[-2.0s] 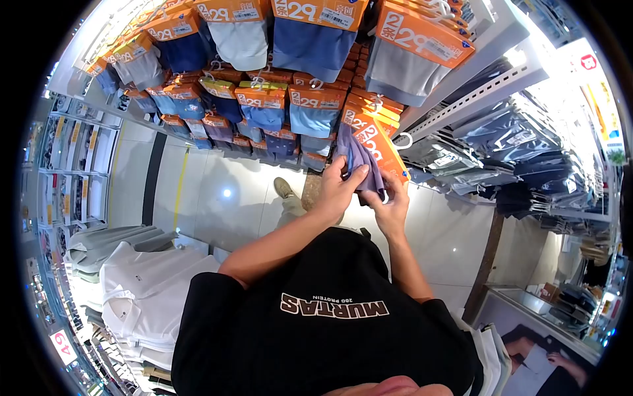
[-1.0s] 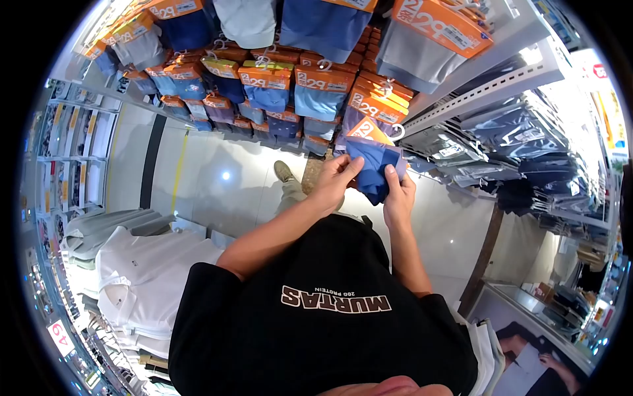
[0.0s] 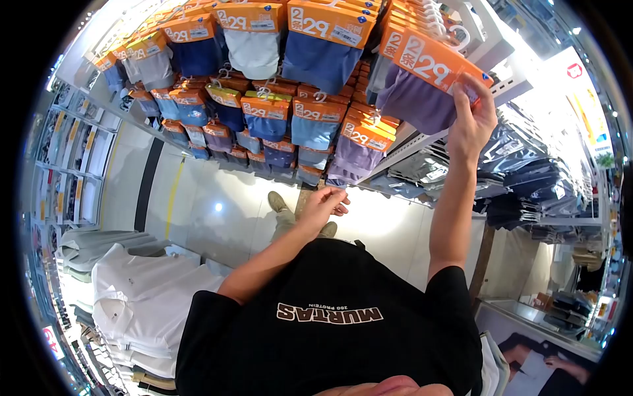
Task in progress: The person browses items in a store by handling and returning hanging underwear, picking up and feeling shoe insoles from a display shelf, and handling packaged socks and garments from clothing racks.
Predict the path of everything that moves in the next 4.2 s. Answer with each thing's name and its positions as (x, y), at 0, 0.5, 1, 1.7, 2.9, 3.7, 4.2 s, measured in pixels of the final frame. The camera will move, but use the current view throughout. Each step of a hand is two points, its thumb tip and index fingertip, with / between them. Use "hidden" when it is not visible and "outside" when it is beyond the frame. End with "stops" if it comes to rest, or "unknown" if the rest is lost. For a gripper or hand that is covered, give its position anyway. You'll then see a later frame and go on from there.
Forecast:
purple underwear pack with orange header: (427, 84) (409, 88) stops
light blue underwear pack with orange header: (315, 124) (315, 124) (318, 130) (348, 199) (354, 185) (357, 184) (359, 180)
left hand: (343, 192)/(347, 195) (299, 130)/(289, 112) (305, 121)/(300, 107) (324, 161)/(335, 163) (343, 171)/(349, 173) (339, 177)/(349, 177) (343, 178)/(349, 179)
right hand: (458, 86)/(462, 76) (434, 122)/(443, 109) (406, 182)/(410, 176) (365, 176)/(382, 147) (383, 182)/(371, 176) (373, 188)/(367, 188) (371, 191)/(368, 193)

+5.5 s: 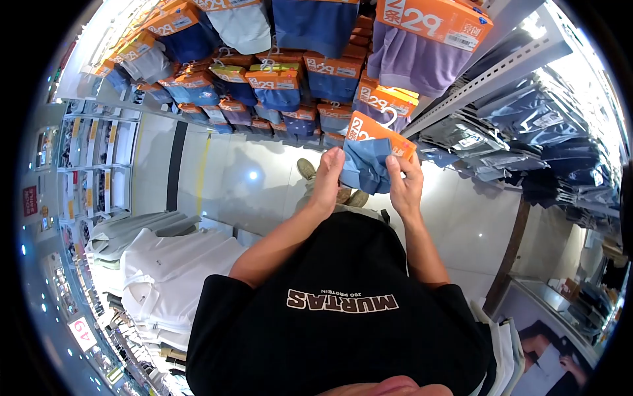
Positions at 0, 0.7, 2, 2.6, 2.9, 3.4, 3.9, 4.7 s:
light blue underwear pack with orange header: (373, 154) (333, 124) (302, 89) stops
light gray underwear pack with orange header: (237, 20) (237, 20) (237, 20) (228, 15) (230, 67) (273, 106) (261, 111) (273, 114)
left hand: (333, 151)/(346, 151) (312, 150)/(312, 145) (266, 154)/(271, 155) (244, 152)/(249, 152) (217, 141)/(229, 139) (230, 147)/(219, 121) (214, 155)/(200, 151) (223, 135)/(218, 123)
right hand: (389, 158)/(385, 159) (348, 110)/(367, 89) (241, 42)/(266, 17) (206, 9)/outside (209, 39)/(217, 27) (277, 90)/(280, 81) (277, 99)/(278, 89) (262, 109)/(276, 94)

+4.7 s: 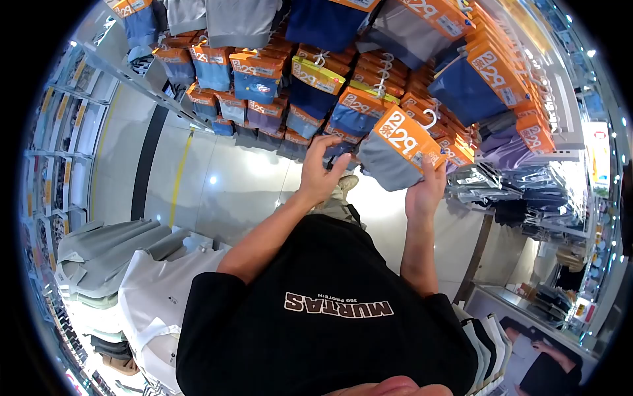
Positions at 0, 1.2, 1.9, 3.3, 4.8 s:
light gray underwear pack with orange header: (398, 151) (357, 163) (354, 154) (381, 131) (413, 44)
left hand: (348, 159)/(339, 141) (341, 168)/(343, 170) (343, 160)/(339, 166) (319, 149)/(332, 160) (327, 177)/(331, 179)
right hand: (428, 157)/(431, 143) (375, 167)/(368, 167) (355, 175)/(360, 164) (401, 137)/(403, 127) (363, 57)/(365, 54)

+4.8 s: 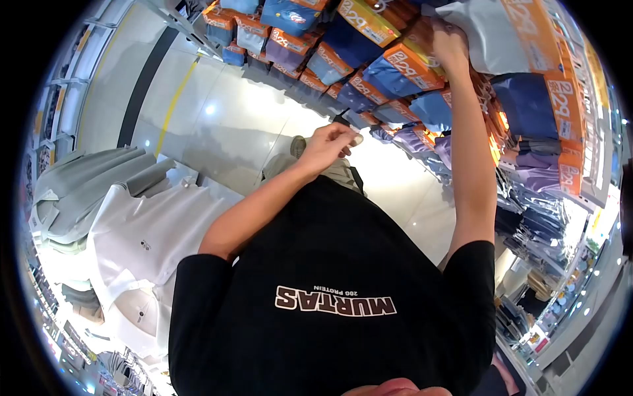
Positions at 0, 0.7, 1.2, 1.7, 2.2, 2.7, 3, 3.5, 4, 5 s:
pale patterned underwear pack with orange header: hidden hidden hidden (418, 33) (404, 117) (395, 104) (406, 118) (407, 126) (409, 131) (421, 135)
left hand: (352, 134)/(354, 137) (332, 137)/(334, 141) (337, 135)/(337, 139) (342, 129)/(344, 135) (380, 93)/(384, 96) (382, 74)/(385, 79) (401, 66)/(403, 76) (401, 112)/(399, 97) (396, 132)/(399, 108) (398, 123)/(399, 119)
right hand: (431, 20)/(432, 18) (468, 8)/(461, 6) (465, 7)/(458, 6) (455, 23)/(450, 23) (420, 100)/(426, 89) (424, 137)/(432, 122) (437, 123)/(429, 107) (437, 136)/(429, 122) (430, 147)/(444, 125) (461, 133)/(467, 119)

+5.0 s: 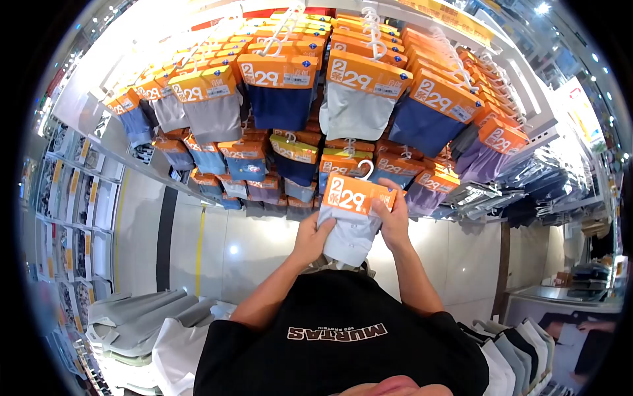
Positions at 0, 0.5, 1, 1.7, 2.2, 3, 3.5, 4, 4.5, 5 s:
light gray underwear pack with orange header: (361, 97) (361, 97) (361, 97) (361, 97) (372, 103) (329, 146) (347, 121) (358, 99) (362, 95) (362, 95)
pale patterned underwear pack with orange header: (353, 218) (358, 207) (356, 214) (388, 186) (413, 178) (369, 80) (367, 64) hidden hidden hidden
left hand: (333, 219)/(338, 214) (314, 209)/(333, 211) (362, 236)/(361, 223) (336, 111)/(326, 83) (369, 88)/(365, 66) (334, 127)/(332, 103) (348, 104)/(342, 82) (363, 71)/(349, 54) (355, 91)/(350, 54) (324, 190)/(311, 167)
right hand: (374, 199)/(380, 183) (395, 190)/(395, 181) (377, 194)/(365, 192) (417, 178)/(417, 170) (442, 179)/(445, 168) (393, 72)/(399, 67) (389, 87)/(397, 73) (393, 128)/(398, 114) (352, 178)/(366, 160) (354, 179)/(356, 173)

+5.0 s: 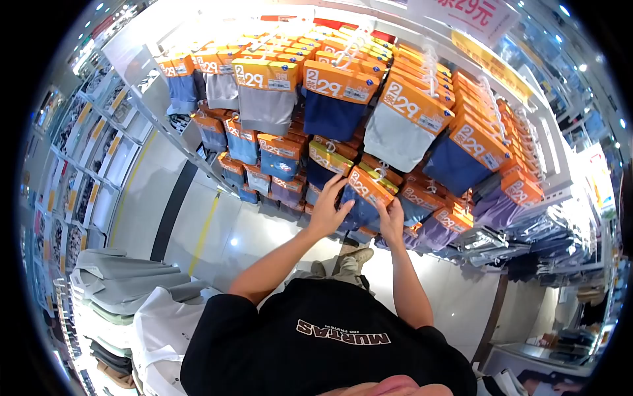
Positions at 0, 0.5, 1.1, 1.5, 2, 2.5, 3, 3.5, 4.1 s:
blue patterned underwear pack with orange header: (365, 197) (358, 233) (343, 235) (343, 241) (350, 239) (371, 212) (364, 196) (369, 193) (369, 193)
navy underwear pack with yellow header: (325, 165) (325, 165) (325, 165) (325, 165) (325, 165) (325, 165) (325, 165) (330, 172) (309, 182)
left hand: (353, 203)/(345, 179) (359, 243)/(361, 238) (344, 243)/(351, 243) (340, 242)/(347, 245) (327, 233)/(342, 238) (335, 240)/(338, 240) (329, 239)/(331, 239) (319, 160)/(311, 153) (300, 177)/(299, 165)
right hand: (380, 201)/(382, 195) (384, 224)/(384, 216) (358, 256)/(363, 239) (374, 234)/(367, 233) (382, 239)/(371, 235) (388, 211)/(387, 208) (375, 202)/(373, 198) (378, 245)/(382, 240) (371, 258)/(374, 255)

